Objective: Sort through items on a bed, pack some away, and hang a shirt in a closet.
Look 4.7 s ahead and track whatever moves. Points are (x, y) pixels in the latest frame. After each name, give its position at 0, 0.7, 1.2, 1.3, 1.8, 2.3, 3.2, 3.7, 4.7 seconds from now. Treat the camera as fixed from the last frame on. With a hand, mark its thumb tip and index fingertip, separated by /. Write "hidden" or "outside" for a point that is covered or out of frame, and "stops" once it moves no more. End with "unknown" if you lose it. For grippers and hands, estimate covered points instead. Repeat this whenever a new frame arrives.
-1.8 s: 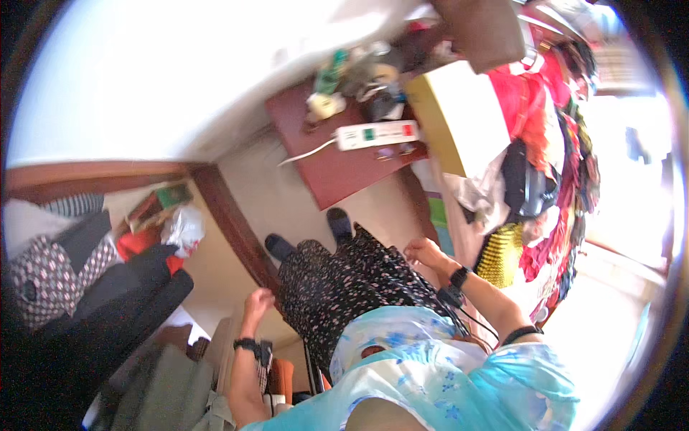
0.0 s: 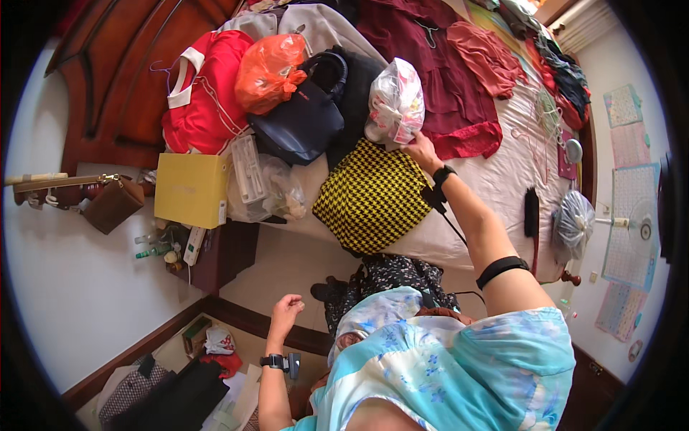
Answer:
white plastic bag with red print: (395, 103) (392, 99) (379, 152) (373, 174) (364, 175) (335, 184) (350, 201) (351, 192) (341, 190)
bundle of pink printed packets: hidden hidden hidden hidden hidden hidden hidden (357, 203) (326, 204)
left hand: (300, 304)/(300, 298) (303, 300)/(301, 295) (325, 210)/(322, 197) (337, 199)/(334, 184) (358, 184)/(354, 187) (334, 197)/(333, 197) (350, 207)/(348, 196) (290, 177)/(290, 180) (292, 201)/(305, 195)
right hand: (401, 147)/(408, 131) (399, 110)/(402, 117) (380, 166)/(382, 171) (376, 190)/(377, 195) (370, 202)/(370, 206) (371, 205)/(373, 201) (375, 189)/(368, 181) (391, 156)/(395, 153) (350, 196)/(346, 188)

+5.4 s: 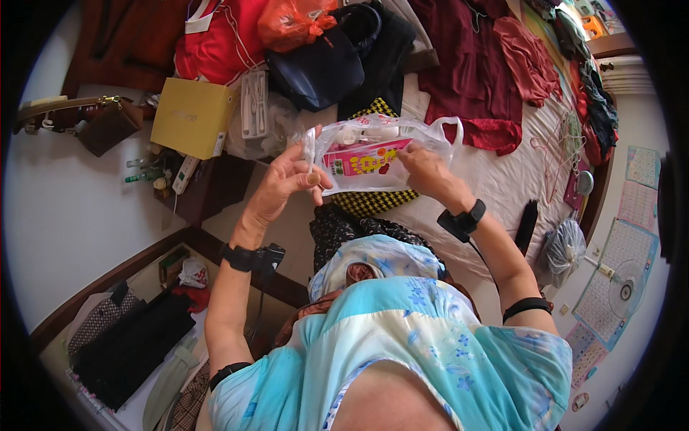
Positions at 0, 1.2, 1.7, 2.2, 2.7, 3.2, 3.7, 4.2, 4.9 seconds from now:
white plastic bag with red print: (377, 154) (371, 166) (371, 166) (371, 167) (372, 166) (373, 166) (373, 167) (366, 165) (379, 162)
bundle of pink printed packets: (364, 161) (361, 177) (365, 166) (365, 169) (366, 169) (368, 168) (367, 170) (368, 165) (373, 164)
left hand: (319, 172)/(318, 131) (309, 188)/(316, 142) (308, 201)/(317, 153) (308, 201)/(315, 153) (309, 203)/(318, 153) (311, 205)/(322, 158) (312, 216)/(322, 167) stops
right hand: (415, 173)/(401, 155) (379, 206)/(369, 193) (382, 191)/(370, 172) (377, 199)/(375, 195) (387, 198)/(381, 191) (392, 197)/(389, 191) (391, 199)/(387, 192) (419, 141)/(420, 117) (454, 152)/(461, 147)

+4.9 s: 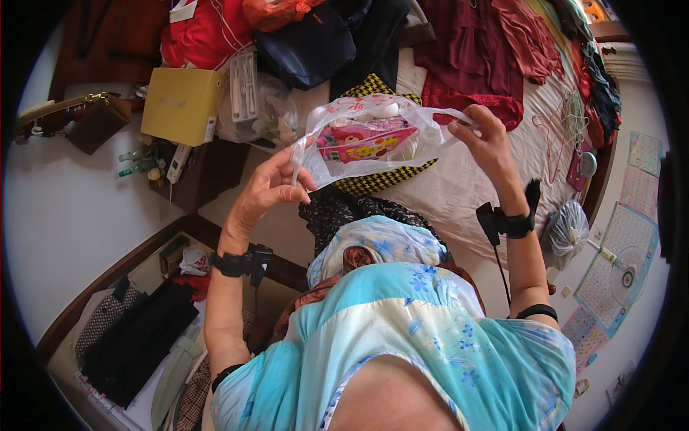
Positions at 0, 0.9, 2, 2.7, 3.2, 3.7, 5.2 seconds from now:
white plastic bag with red print: (371, 138) (368, 141) (367, 139) (364, 138) (367, 140) (382, 147) (356, 133)
bundle of pink printed packets: (366, 140) (357, 147) (350, 156) (359, 147) (367, 149) hidden hidden
right hand: (453, 127)/(461, 122) (377, 150)/(374, 150) (366, 164)/(358, 156) (442, 148)/(457, 138) (422, 120)/(420, 124) (338, 163)/(331, 136) (364, 143)/(363, 139)

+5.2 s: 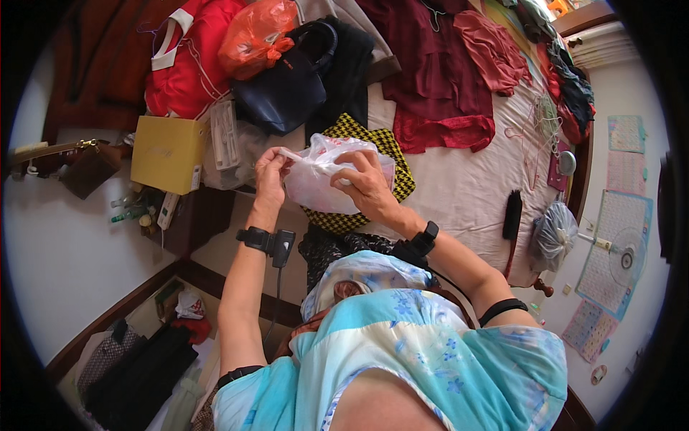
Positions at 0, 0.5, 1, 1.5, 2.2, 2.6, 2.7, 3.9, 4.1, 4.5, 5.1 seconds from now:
white plastic bag with red print: (332, 175) (344, 178) (336, 182) (350, 176) (346, 174) (344, 182) (345, 181) (343, 178) (342, 177) (337, 179) (282, 249)
left hand: (284, 152)/(288, 152) (277, 155)/(281, 156) (332, 178)/(340, 178) (352, 174)/(332, 126) (325, 187)/(325, 180) (339, 179)/(342, 175) (337, 178)/(341, 174) (325, 174)/(323, 169) (320, 180)/(321, 167) (325, 234)/(315, 216) (282, 273)/(257, 249)
right hand: (339, 184)/(337, 181) (393, 182)/(392, 192) (334, 172)/(332, 153) (338, 180)/(331, 171) (344, 194)/(343, 191) (342, 181)/(340, 177) (341, 176)/(340, 172) (362, 185)/(363, 179) (363, 186)/(364, 162) (354, 178)/(352, 166) (299, 239)/(295, 236)

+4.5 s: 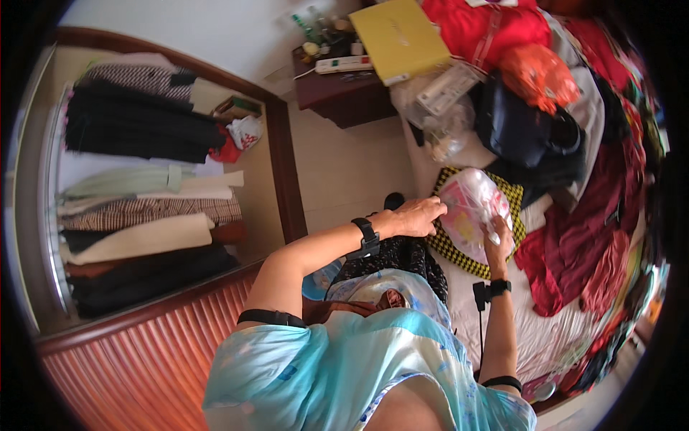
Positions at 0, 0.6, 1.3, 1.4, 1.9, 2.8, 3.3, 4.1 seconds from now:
white plastic bag with red print: (475, 212) (410, 203) (295, 169) (294, 165) (281, 142) (261, 150) (240, 150) (218, 130)
left hand: (433, 231)/(442, 214) (384, 214)/(397, 179) (293, 172)/(294, 171) (291, 170)/(293, 168) (273, 155)/(274, 151) (256, 160)/(258, 159) (227, 150)/(228, 152) (209, 154)/(212, 156)
right hand: (483, 227)/(492, 219) (426, 213)/(431, 209) (317, 165)/(317, 159) (319, 163)/(319, 157) (343, 149)/(346, 145) (316, 181)/(319, 182) (323, 184)/(327, 184) (316, 179)/(318, 180)

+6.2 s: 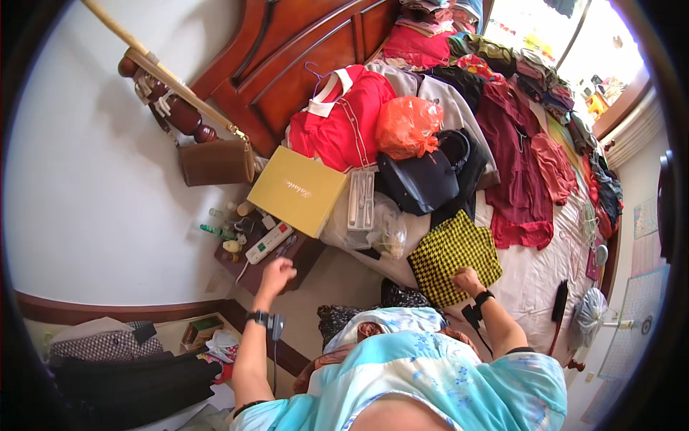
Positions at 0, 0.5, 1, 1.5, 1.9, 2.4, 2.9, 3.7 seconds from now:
red white-collared shirt on purple hanger: (339, 119) (339, 119) (345, 118) (349, 121) (393, 105) (440, 50) (359, 155) (178, 415)
left hand: (293, 277)/(290, 271) (311, 136)/(297, 134) (322, 128)/(318, 123) (373, 144)/(370, 132) (338, 173)/(331, 156) (330, 183)/(320, 165) (307, 186)/(282, 158) (142, 403)/(135, 400)
right hand: (450, 279)/(453, 284) (466, 297)/(466, 301) (453, 208)/(453, 213) (374, 117)/(376, 123) (423, 39)/(422, 54) outside (257, 100)/(274, 109) (155, 301)/(161, 290)

